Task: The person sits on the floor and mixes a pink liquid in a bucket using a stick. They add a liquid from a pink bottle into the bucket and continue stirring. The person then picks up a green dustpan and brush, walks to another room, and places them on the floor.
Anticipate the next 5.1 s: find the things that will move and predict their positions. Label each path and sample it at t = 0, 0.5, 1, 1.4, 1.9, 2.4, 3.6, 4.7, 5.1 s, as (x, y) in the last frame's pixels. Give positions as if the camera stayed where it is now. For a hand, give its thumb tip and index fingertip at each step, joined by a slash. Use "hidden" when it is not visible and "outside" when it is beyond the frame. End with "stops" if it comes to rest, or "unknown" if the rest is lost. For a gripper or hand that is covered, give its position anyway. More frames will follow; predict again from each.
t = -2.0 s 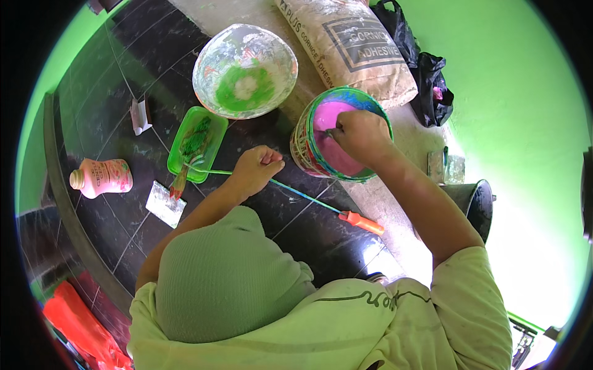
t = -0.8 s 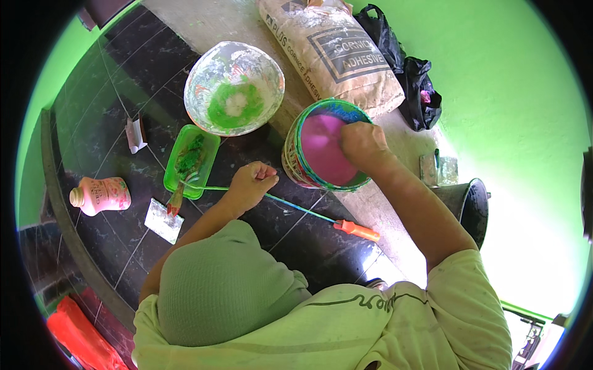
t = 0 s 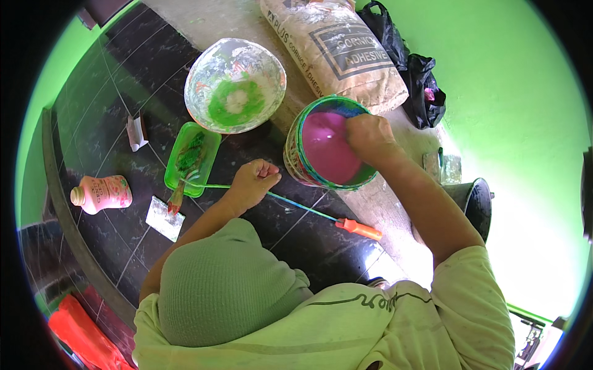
putty knife with teal handle: (347, 135) (339, 156) (401, 147) (447, 133) (326, 136) (338, 166) (338, 132) (343, 163) (334, 130)
right hand: (345, 134)/(354, 134) (353, 151)/(360, 151) (446, 169)/(446, 166) (492, 182)/(497, 174) (337, 139)/(340, 134) (340, 162)/(346, 159) (339, 130)/(344, 130) (345, 159)/(350, 156) (337, 128)/(341, 130)

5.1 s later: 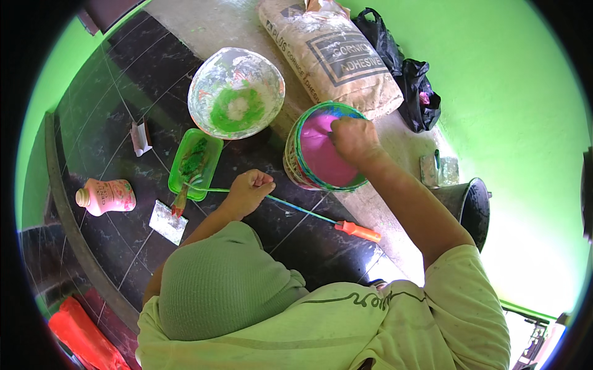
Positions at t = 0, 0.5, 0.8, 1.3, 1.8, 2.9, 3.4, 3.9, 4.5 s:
putty knife with teal handle: (331, 135) (323, 159) (335, 137) (321, 148) (350, 153) (350, 155) (422, 143) (368, 155) (338, 153)
left hand: (273, 186)/(269, 184) (275, 186)/(271, 183) (274, 186)/(270, 185) (275, 186)/(271, 184) (273, 186)/(269, 184) (275, 188)/(271, 186) (277, 188)/(273, 186) (274, 186)/(271, 184) (171, 172)/(168, 171)
right hand: (334, 133)/(338, 135) (326, 156)/(335, 154) (333, 135)/(341, 134) (324, 148)/(334, 144) (347, 152)/(355, 151) (370, 150)/(376, 152) (469, 164)/(471, 155) (391, 162)/(399, 159) (338, 155)/(343, 150)

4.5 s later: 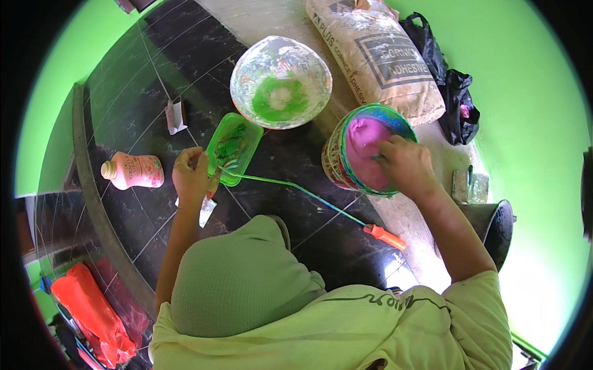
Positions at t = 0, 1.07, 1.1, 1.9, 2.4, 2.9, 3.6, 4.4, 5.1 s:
putty knife with teal handle: (378, 156) (393, 165) stops
green plastic tray: (233, 148) (233, 152) (233, 151) (235, 149) (236, 150) (237, 154) (237, 155) (235, 161) (229, 161)
long paint roller with orange handle: (294, 185) (290, 187) (290, 187) (270, 181) (272, 181) (255, 181) (251, 184) (249, 191) (245, 198)
paintbrush with red-tipped wooden handle: (216, 178) (218, 180) (218, 180) (221, 179) (226, 181) (232, 183) (229, 183) (228, 190) (222, 190)
left hand: (205, 154)/(202, 153) (219, 174)/(217, 181) (218, 173)/(218, 180) (217, 173)/(224, 176) (223, 175)/(227, 174) (227, 180)/(232, 180) (224, 185)/(223, 170) (225, 195)/(220, 177) (215, 198)/(213, 180)
right hand: (380, 159)/(384, 154) (301, 202)/(298, 185) (301, 201)/(299, 185) (268, 190)/(275, 183) (267, 185)/(276, 184) (255, 179)/(266, 173) (252, 173)/(257, 173) (252, 178)/(258, 178) (248, 182)/(256, 182)

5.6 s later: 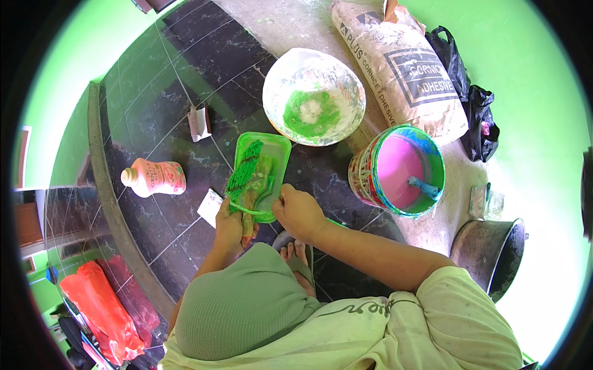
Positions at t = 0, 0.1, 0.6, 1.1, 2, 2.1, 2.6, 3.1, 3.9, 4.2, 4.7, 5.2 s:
green plastic tray: (258, 176) (256, 179) (265, 181) (302, 168) (426, 179) (434, 181) (446, 188) (446, 184) (443, 181) (426, 182) (347, 183) (291, 191)
long paint roller with orange handle: (273, 215) (272, 216) (272, 219) (286, 212) (328, 204) (331, 204) (335, 206) (336, 205) (338, 204) (338, 207) (325, 225) (292, 234)
paintbrush with red-tipped wooden handle: (249, 203) (248, 206) (255, 211) (297, 204) (451, 223) (459, 223) (475, 228) (473, 221) (467, 215) (440, 216) (339, 229) (276, 220)
left hand: (243, 212)/(242, 192) (242, 213)/(240, 193) (238, 212)/(237, 194) (251, 195)/(253, 177) (303, 163)/(311, 152) (307, 163)/(317, 150) (317, 163)/(327, 151) (316, 166)/(326, 143) (312, 168)/(322, 144) (298, 181)/(308, 155) (270, 200)/(276, 171) (248, 214)/(252, 190)
right hand: (279, 200)/(286, 200) (277, 202)/(285, 201) (279, 206)/(286, 204) (296, 196)/(307, 198) (350, 195)/(354, 194) (355, 195)/(357, 195) (357, 197)/(359, 197) (357, 194)/(360, 197) (360, 192)/(363, 194) (359, 194)/(359, 201) (341, 230)/(345, 241) (300, 240)/(314, 247)

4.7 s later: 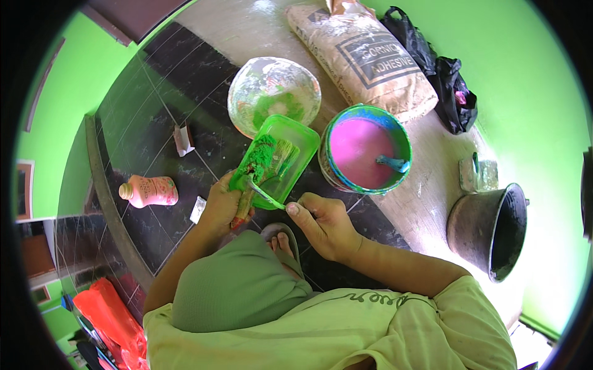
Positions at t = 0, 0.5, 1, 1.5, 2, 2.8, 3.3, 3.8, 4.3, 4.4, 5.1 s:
putty knife with teal handle: (387, 162) (387, 162) (387, 162) (387, 162) (387, 162) (371, 148) (376, 137) (354, 152) (381, 154) (375, 163) (380, 156)
green plastic tray: (277, 161) (237, 177) (226, 177) (230, 171) (237, 173) stops
long paint roller with orange handle: (286, 209) (267, 225) (273, 216) (273, 208) (307, 211) stops
paintbrush with red-tipped wooden handle: (249, 191) (220, 199) (216, 198) (223, 192) (230, 196) (231, 202) stops
left hand: (242, 195)/(246, 170) (231, 213)/(232, 191) (232, 206)/(230, 196) (234, 201)/(231, 194) (224, 203)/(227, 199) (218, 203)/(212, 201) (209, 184)/(190, 175) (217, 161)/(200, 146) (223, 160)/(207, 146) (225, 160)/(210, 146) (227, 162)/(215, 149)
right hand: (291, 208)/(302, 220) (268, 227)/(286, 235) (257, 222)/(277, 220) (268, 221)/(273, 204) (402, 159)/(417, 140) (370, 151)/(375, 143) (375, 141)/(379, 137) (356, 155)/(357, 148) (379, 156)/(384, 156) (373, 165)/(379, 165) (376, 158)/(381, 154)

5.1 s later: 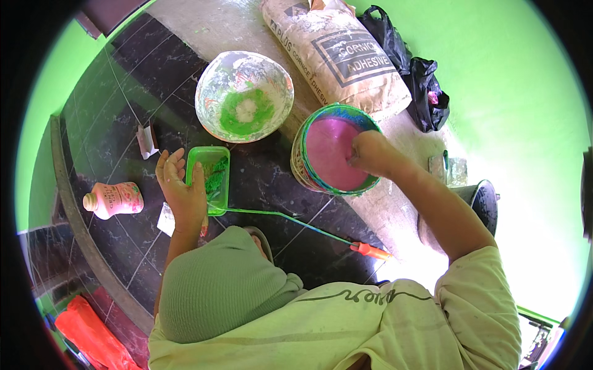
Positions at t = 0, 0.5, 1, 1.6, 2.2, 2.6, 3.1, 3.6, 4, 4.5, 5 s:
putty knife with teal handle: (353, 155) (344, 133) (328, 159) (344, 165) (357, 151) (328, 143) (341, 163) (355, 148) (329, 146) (346, 163) (349, 139)
left hand: (195, 165)/(181, 152) (203, 167)/(189, 153) (207, 169)/(193, 154) (208, 169)/(194, 155) (208, 171)/(194, 157) (210, 171)/(195, 157) stops
right hand: (350, 158)/(355, 154) (347, 137)/(347, 135) (331, 161)/(335, 156) (346, 165)/(349, 162) (353, 154)/(359, 150) (332, 146)/(337, 140) (339, 166)/(348, 160) (354, 149)/(358, 146) (331, 149)/(338, 143) (342, 166)/(350, 161) (349, 146)/(355, 142)

